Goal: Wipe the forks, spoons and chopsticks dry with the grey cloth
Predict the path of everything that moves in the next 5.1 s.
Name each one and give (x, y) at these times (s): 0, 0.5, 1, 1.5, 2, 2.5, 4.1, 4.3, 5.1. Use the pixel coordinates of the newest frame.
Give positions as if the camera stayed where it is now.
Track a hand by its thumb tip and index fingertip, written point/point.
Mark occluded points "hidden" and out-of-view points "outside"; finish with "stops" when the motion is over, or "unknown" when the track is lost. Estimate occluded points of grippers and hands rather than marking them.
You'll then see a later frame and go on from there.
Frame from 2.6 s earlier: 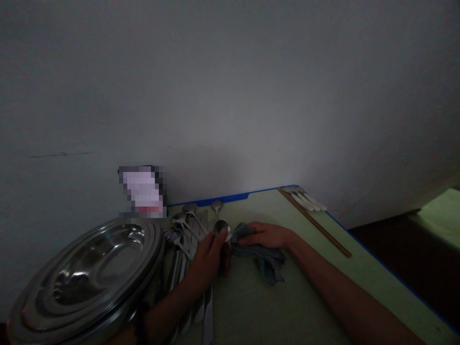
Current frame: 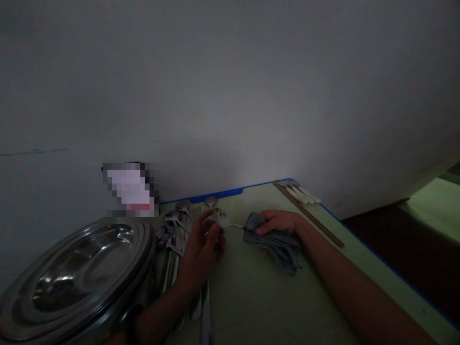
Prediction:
grey cloth: (273, 242) (269, 243) (254, 237) (246, 213) (245, 213) (247, 215) hidden (247, 218) (251, 221)
round steel spoon: (236, 226) (237, 228) (238, 235) (238, 241) (234, 236) (233, 231) stops
left hand: (219, 225)/(216, 213) (230, 229)/(230, 214) (235, 239)/(233, 214) (241, 251)/(242, 246) (236, 245)/(240, 233) (234, 240)/(238, 238) (229, 234)/(231, 248) (227, 232)/(227, 247) (229, 235)/(232, 247)
right hand: (258, 236)/(251, 238) (253, 235)/(249, 238) (241, 219)/(237, 222) (251, 194)/(248, 193) (246, 198)/(245, 196) (247, 197)/(245, 198) unknown

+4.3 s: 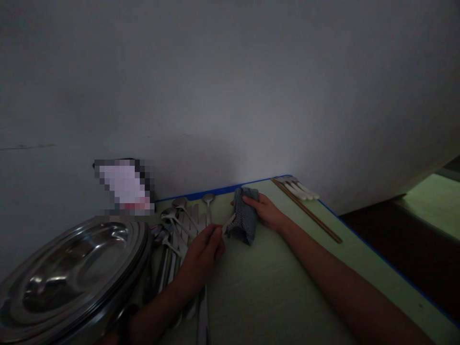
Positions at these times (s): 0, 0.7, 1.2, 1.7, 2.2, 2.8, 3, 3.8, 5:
grey cloth: (245, 215) (249, 218) (248, 218) (247, 216) (247, 238) (242, 246) stops
round steel spoon: (229, 225) (231, 228) (230, 226) (229, 225) (222, 199) (266, 191) (268, 196) (269, 185) (285, 197)
left hand: (224, 230)/(225, 244) (227, 233)/(229, 245) (224, 230)/(226, 245) (225, 230)/(228, 239) (214, 223)/(220, 228) (236, 247)/(237, 266) (239, 253)/(237, 269) (239, 257)/(236, 270) (209, 225)/(208, 223)
right hand: (243, 198)/(237, 199) (242, 198)/(243, 204) (243, 198)/(242, 203) (244, 195)/(242, 201) (241, 200)/(233, 202) (259, 185)/(256, 193) (275, 199)/(277, 201) (273, 190)/(272, 185) (240, 215)/(244, 214)

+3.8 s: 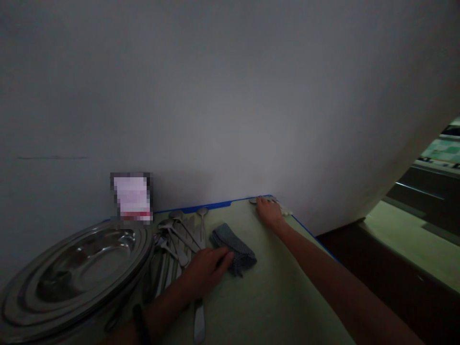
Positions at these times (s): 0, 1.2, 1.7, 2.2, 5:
grey cloth: (234, 247) (234, 247) (236, 245) (238, 232) (239, 229)
round steel spoon: (256, 202) (268, 213) stops
round steel spoon: (203, 230) (203, 230) (212, 217) (219, 206) (230, 216)
left hand: (232, 255)/(229, 269) (206, 232)/(205, 231) unknown
right hand: (259, 205)/(258, 202) (232, 225)/(235, 225) (231, 224)/(234, 220) (243, 212)/(241, 210) (235, 217)/(227, 220)

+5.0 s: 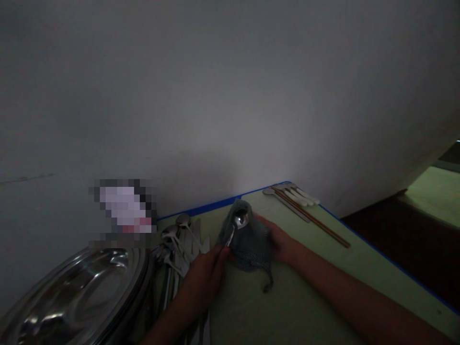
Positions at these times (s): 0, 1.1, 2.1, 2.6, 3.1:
grey cloth: (249, 242) (244, 234) (245, 232) (247, 235) (249, 236)
round steel spoon: (232, 236) (232, 244) stops
left hand: (227, 251)/(232, 264) (229, 256)/(232, 267) (227, 254)/(225, 273) (220, 254)/(218, 276) (222, 256)/(221, 275)
right hand: (244, 222)/(235, 224) (243, 223)/(243, 216) stops

